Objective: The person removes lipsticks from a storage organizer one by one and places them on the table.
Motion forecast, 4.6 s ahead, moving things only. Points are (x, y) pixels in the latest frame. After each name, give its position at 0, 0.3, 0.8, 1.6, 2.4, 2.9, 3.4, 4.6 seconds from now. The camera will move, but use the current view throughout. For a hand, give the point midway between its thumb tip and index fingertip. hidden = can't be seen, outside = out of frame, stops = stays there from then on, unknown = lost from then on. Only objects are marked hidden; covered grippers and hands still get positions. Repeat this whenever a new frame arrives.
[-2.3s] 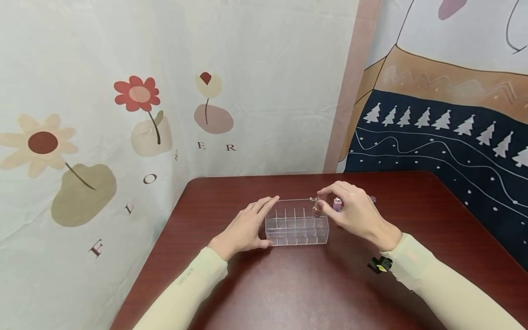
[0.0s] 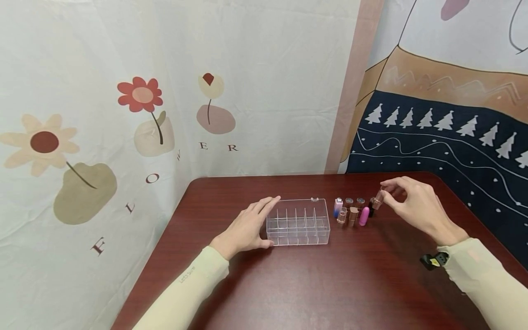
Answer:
rose-brown lipstick with clear cap: (378, 200) (379, 203) (378, 208) (375, 213) stops
right hand: (376, 191) (376, 194) (375, 199) (370, 206) (371, 210) (372, 211) (372, 211) (369, 204)

